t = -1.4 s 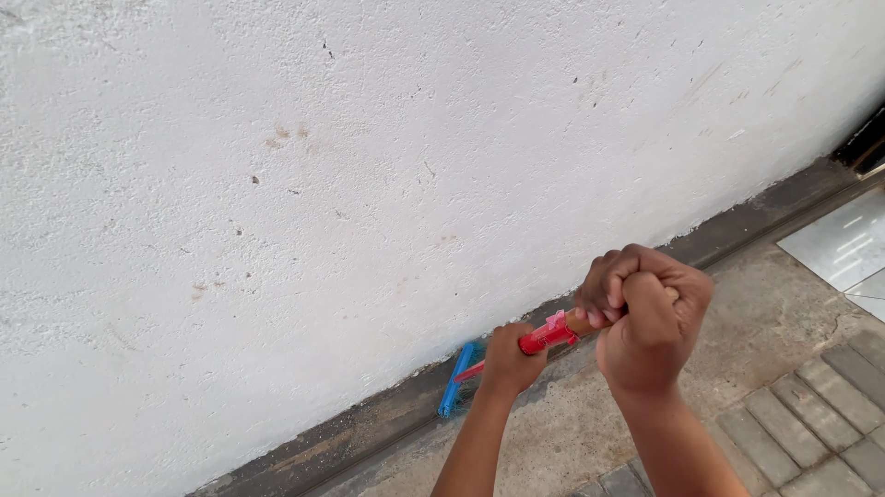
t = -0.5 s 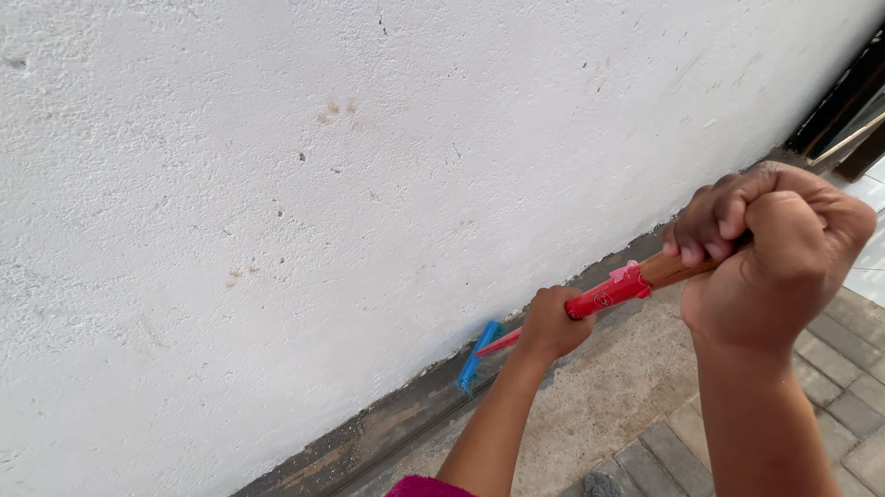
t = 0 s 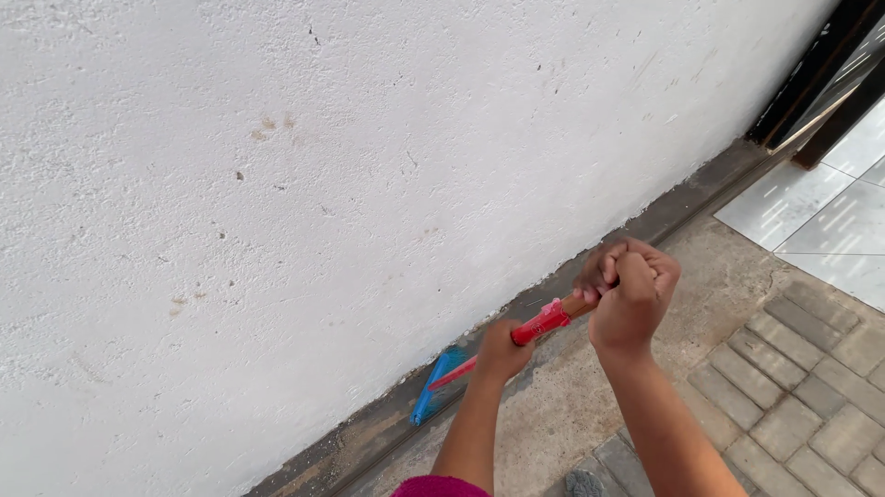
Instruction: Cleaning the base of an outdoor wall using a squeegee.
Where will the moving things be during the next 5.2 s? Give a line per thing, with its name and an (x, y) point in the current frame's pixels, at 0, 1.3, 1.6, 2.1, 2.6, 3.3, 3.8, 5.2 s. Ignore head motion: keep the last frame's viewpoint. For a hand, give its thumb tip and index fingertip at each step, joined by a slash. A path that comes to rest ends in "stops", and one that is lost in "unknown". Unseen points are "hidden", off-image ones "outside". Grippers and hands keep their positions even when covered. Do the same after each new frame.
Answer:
red-handled scrub broom with blue head: (526, 333) (484, 423) (435, 456) outside outside outside outside outside
left hand: (530, 339)/(524, 340) (497, 403)/(490, 406) (455, 431)/(449, 436) (428, 482)/(424, 486) (412, 483)/(406, 484) (437, 469)/(432, 473) outside outside
right hand: (619, 259)/(614, 281) (624, 410)/(613, 443) (519, 445)/(508, 475) outside outside outside outside outside

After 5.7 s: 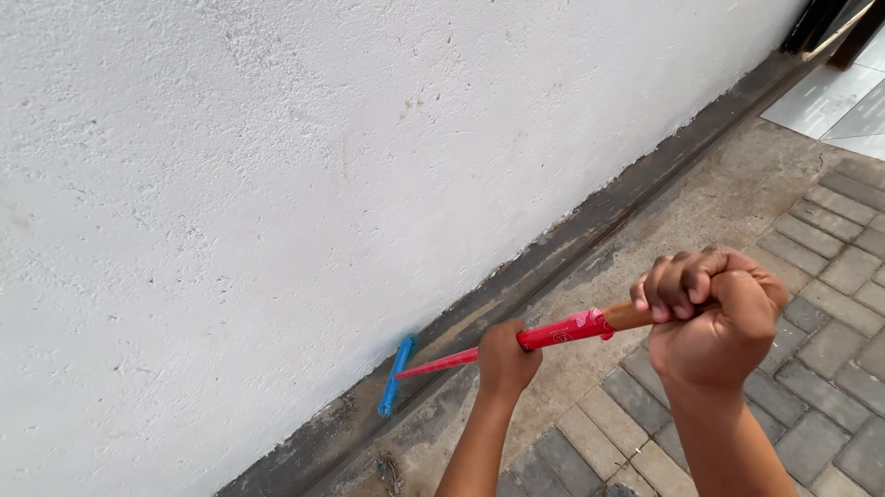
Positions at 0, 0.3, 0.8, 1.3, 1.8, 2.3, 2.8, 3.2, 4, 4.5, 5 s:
red-handled scrub broom with blue head: (531, 338) (504, 334) (495, 365) (442, 395) (506, 344) (438, 388) (444, 388) (469, 391) (415, 453) (418, 443) (352, 496)
left hand: (531, 340)/(525, 343) (507, 330)/(503, 335) (497, 363)/(493, 365) (446, 389)/(442, 391) (512, 342)/(506, 347) (446, 386)/(441, 389) (454, 381)/(450, 382) (474, 379)/(469, 385) (426, 434)/(416, 435) (450, 404)/(444, 407) (375, 470)/(366, 467)
right hand: (708, 280)/(699, 309) (618, 282)/(613, 305) (653, 312)/(645, 335) (532, 349)/(533, 369) (637, 297)/(629, 315) (559, 334)/(556, 351) (536, 341)/(535, 363) (629, 343)/(626, 365) (521, 442)/(519, 461) (483, 470)/outside outside

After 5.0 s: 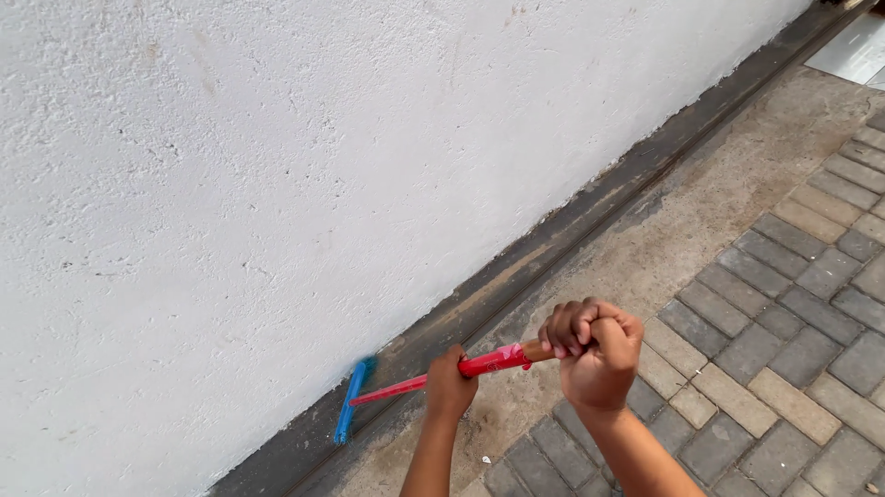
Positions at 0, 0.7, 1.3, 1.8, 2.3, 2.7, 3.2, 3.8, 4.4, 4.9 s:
red-handled scrub broom with blue head: (470, 367) (447, 376) (504, 309) (443, 356) (442, 341) (464, 344) (516, 319) (607, 281) (599, 281) (633, 255)
left hand: (468, 368)/(461, 365) (449, 374)/(441, 369) (511, 309)/(507, 313) (450, 360)/(444, 355) (450, 336)/(446, 338) (484, 345)/(472, 349) (523, 311)/(518, 321) (598, 272)/(595, 284) (582, 283)/(580, 296) (610, 261)/(608, 273)
right hand: (589, 322)/(588, 343) (533, 338)/(534, 360) (620, 237)/(613, 264) (577, 279)/(572, 299) (529, 279)/(528, 300) (618, 244)/(621, 268) (687, 223)/(684, 253) (719, 169)/(721, 194) (695, 154)/(703, 174) (835, 86)/(840, 117)

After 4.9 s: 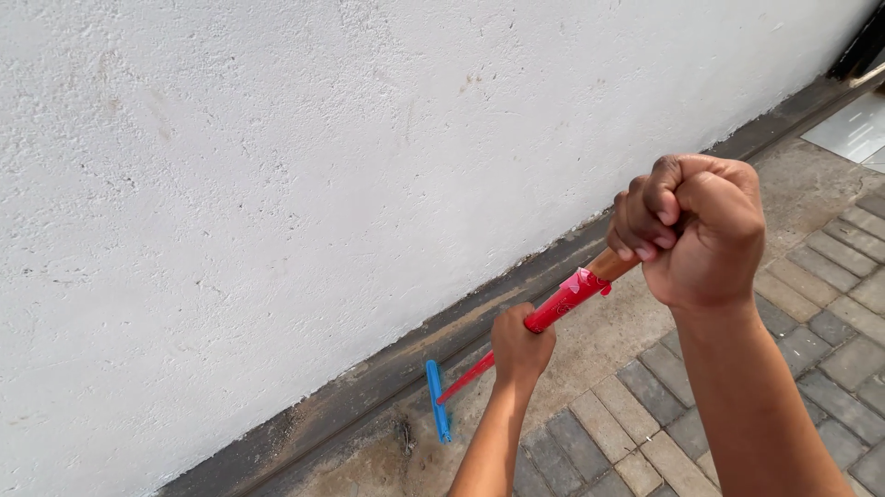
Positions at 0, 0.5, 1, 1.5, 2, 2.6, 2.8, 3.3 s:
red-handled scrub broom with blue head: (536, 320) (571, 254) (571, 239) (558, 249) (542, 263) (537, 288) (517, 308) (542, 276)
left hand: (542, 318)/(539, 329) (579, 249)/(578, 253) (571, 242)/(567, 251) (559, 255)/(558, 268) (543, 268)/(539, 277) (541, 292)/(537, 299) (519, 313)/(517, 319) (559, 284)/(550, 283)
right hand: (682, 196)/(681, 227) (603, 113)/(603, 145) (654, 59)/(664, 87) (589, 115)/(598, 141) (613, 124)/(618, 144) (620, 144)/(624, 165) (594, 182)/(599, 202) (631, 125)/(637, 147)

